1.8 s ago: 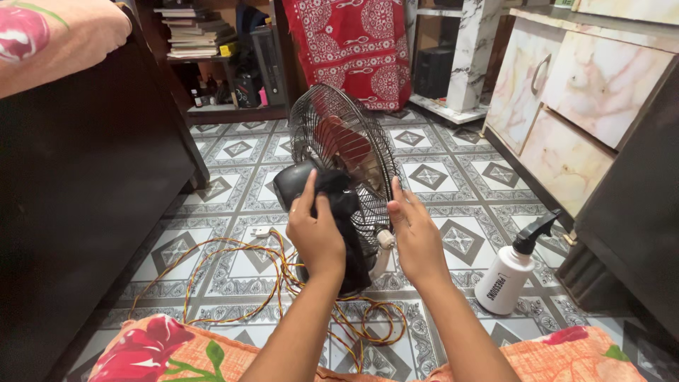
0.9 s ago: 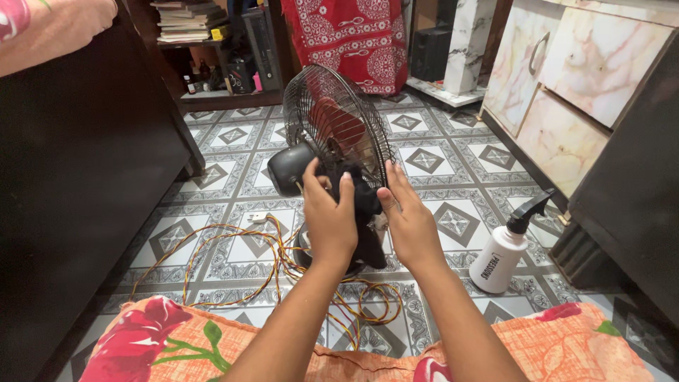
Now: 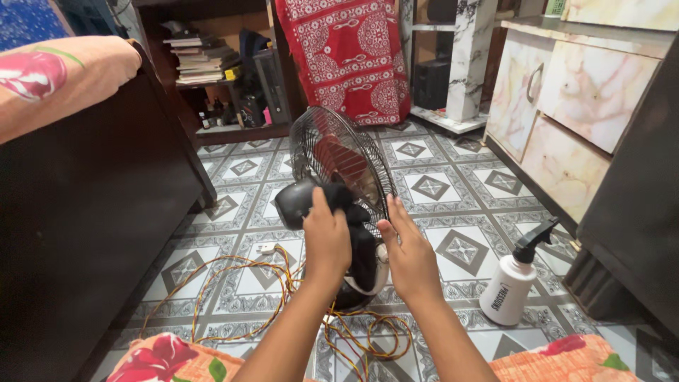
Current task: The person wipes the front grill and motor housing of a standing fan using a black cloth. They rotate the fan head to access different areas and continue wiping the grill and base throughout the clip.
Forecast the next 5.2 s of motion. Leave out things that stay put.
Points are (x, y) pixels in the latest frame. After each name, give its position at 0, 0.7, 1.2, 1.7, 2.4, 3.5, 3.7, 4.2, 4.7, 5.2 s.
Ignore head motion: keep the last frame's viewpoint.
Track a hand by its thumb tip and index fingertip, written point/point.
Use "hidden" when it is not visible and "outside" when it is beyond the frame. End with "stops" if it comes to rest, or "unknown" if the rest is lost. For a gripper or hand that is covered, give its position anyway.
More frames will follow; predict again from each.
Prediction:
black cloth: (359, 231) (385, 181) (341, 247) (346, 224) (363, 255) (388, 252) (391, 266) (358, 299) (348, 261) (346, 203)
black fan with red blades: (339, 193) (331, 190) (338, 192) (333, 192) (332, 193) (332, 190) (332, 190) (332, 190) (332, 190) (320, 195)
left hand: (338, 208)/(331, 197) (379, 192)/(374, 175) (328, 218)/(321, 212) (336, 204)/(328, 172) (354, 239)/(353, 229) (351, 275)/(350, 243) (356, 273)/(352, 258) (351, 257)/(354, 249) (293, 233)/(298, 220) (272, 233)/(277, 222)
right hand: (380, 221)/(391, 195) (391, 219)/(394, 196) (381, 221)/(392, 197) (375, 230)/(389, 197) (371, 233)/(392, 194) (451, 200)/(448, 191) (441, 208)/(438, 204) (357, 283)/(376, 271) (344, 230)/(359, 223) (331, 228)/(328, 199)

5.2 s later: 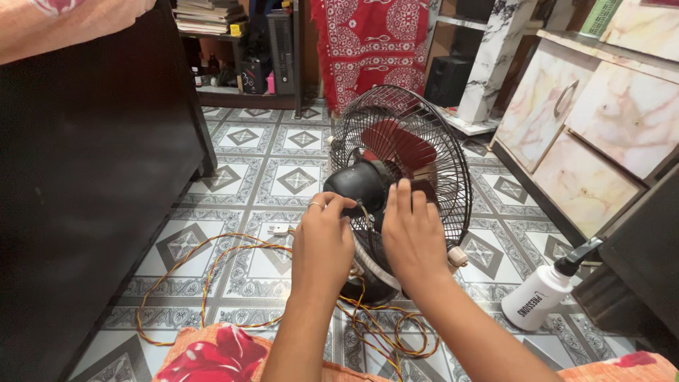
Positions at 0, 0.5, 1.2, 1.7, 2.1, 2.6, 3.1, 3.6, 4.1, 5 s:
black cloth: (420, 193) (375, 228) (378, 242) (374, 239) (394, 247) (424, 255) (388, 249) (398, 251) (412, 276) (452, 269)
left hand: (343, 218)/(348, 206) (342, 216)/(347, 204) (342, 216)/(346, 205) (341, 217)/(345, 205) (345, 219)/(350, 209) (364, 232)/(371, 222) (355, 234)/(356, 222) (362, 240)/(365, 226) (382, 249)/(384, 222) (349, 255)/(361, 242)
right hand: (398, 218)/(399, 186) (386, 198)/(378, 165) (395, 217)/(379, 200) (388, 228)/(372, 212) (421, 222)/(401, 202) (397, 278)/(399, 276) (397, 223)/(396, 201) (414, 221)/(405, 207) (421, 240)/(415, 222) (465, 257)/(458, 227)

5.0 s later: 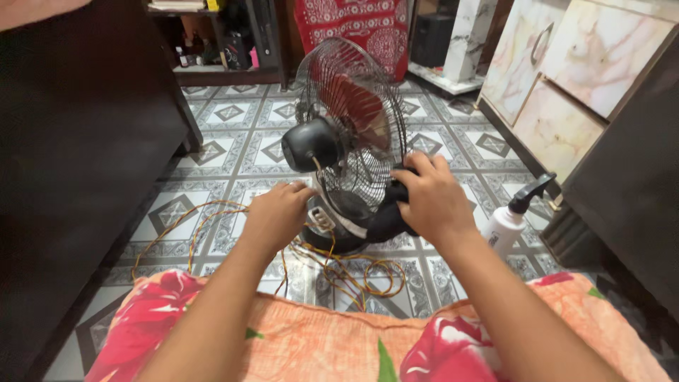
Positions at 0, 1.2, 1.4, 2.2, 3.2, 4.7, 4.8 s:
black cloth: (390, 212) (392, 236) (372, 251) (377, 208) (381, 142) (360, 158) (361, 183)
black fan with red blades: (346, 138) (342, 140) (339, 138) (337, 134) (326, 136) (329, 141) (330, 141)
left hand: (304, 210)/(315, 198) (372, 204)/(344, 195) (357, 199)/(330, 191) (340, 184)/(338, 129) (329, 185)/(307, 132) (340, 189)/(307, 139) (340, 188)/(307, 142)
right hand: (402, 200)/(393, 173) (391, 217)/(392, 204) (371, 230)/(373, 215) (384, 221)/(372, 172) (375, 149)/(385, 111) (351, 204)/(344, 161) (367, 230)/(347, 183)

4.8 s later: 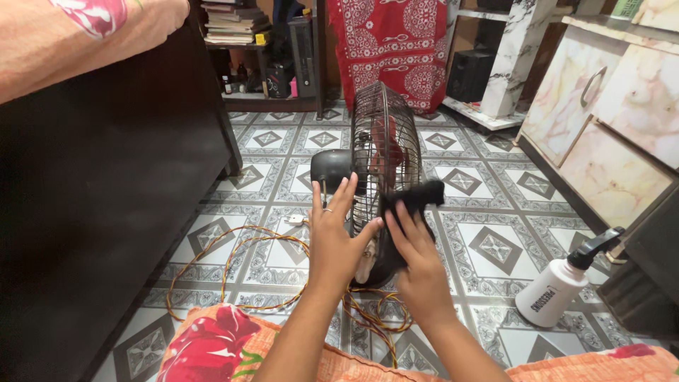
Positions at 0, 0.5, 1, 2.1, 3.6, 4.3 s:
black cloth: (403, 218) (421, 248) (437, 267) (468, 266) (399, 259) (399, 257)
left hand: (383, 221)/(353, 172) (392, 223)/(401, 199) (444, 255)/(438, 226) (434, 248)/(424, 246) (373, 210)/(353, 190) (366, 216)/(357, 191)
right hand: (406, 266)/(390, 216) (431, 236)/(438, 215) (441, 234)/(443, 229) (515, 229)/(519, 229) (411, 226)/(414, 213) (402, 244)/(393, 227)

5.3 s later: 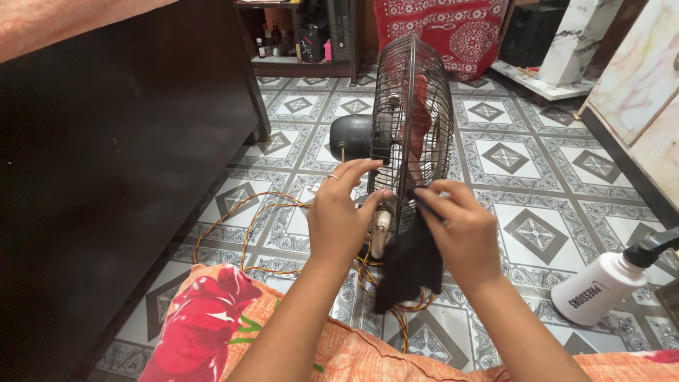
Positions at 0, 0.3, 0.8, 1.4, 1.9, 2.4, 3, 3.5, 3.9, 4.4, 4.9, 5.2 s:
black cloth: (410, 260) (427, 253) (430, 241) (428, 244) (416, 248) (424, 255) (402, 262) (432, 229) (399, 277) (417, 258) (435, 228) (410, 247)
right hand: (421, 211)/(419, 191) (428, 209)/(424, 190) (435, 199)/(434, 185) (439, 197)/(441, 184) (436, 188)/(445, 180) (456, 199)/(459, 185) (426, 209)/(420, 196) (440, 205)/(443, 193) (414, 227)/(410, 215) (425, 217)/(425, 207) (441, 197)/(451, 188) (419, 210)/(426, 194)

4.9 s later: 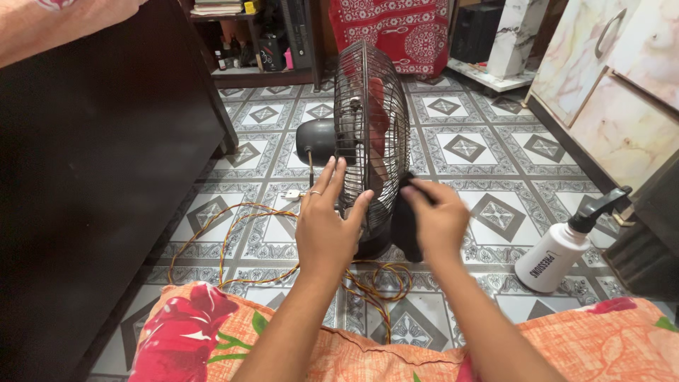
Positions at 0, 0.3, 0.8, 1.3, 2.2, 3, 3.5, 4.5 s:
black cloth: (405, 221) (383, 241) (402, 241) (432, 230) (327, 219) (328, 227) (341, 228) (345, 241)
black fan with red blades: (363, 145) (360, 145) (360, 141) (352, 140) (332, 134) (330, 137) stops
left hand: (370, 194)/(340, 160) (372, 193)/(337, 163) (371, 192)/(339, 163) (348, 190)/(320, 160) (328, 193)/(301, 158) stops
right hand: (407, 191)/(416, 181) (387, 205)/(393, 190) (422, 203)/(425, 191) (459, 196)/(457, 188) (333, 171)/(332, 154) (333, 170)/(336, 158) (343, 171)/(351, 160) (334, 181)/(335, 167)

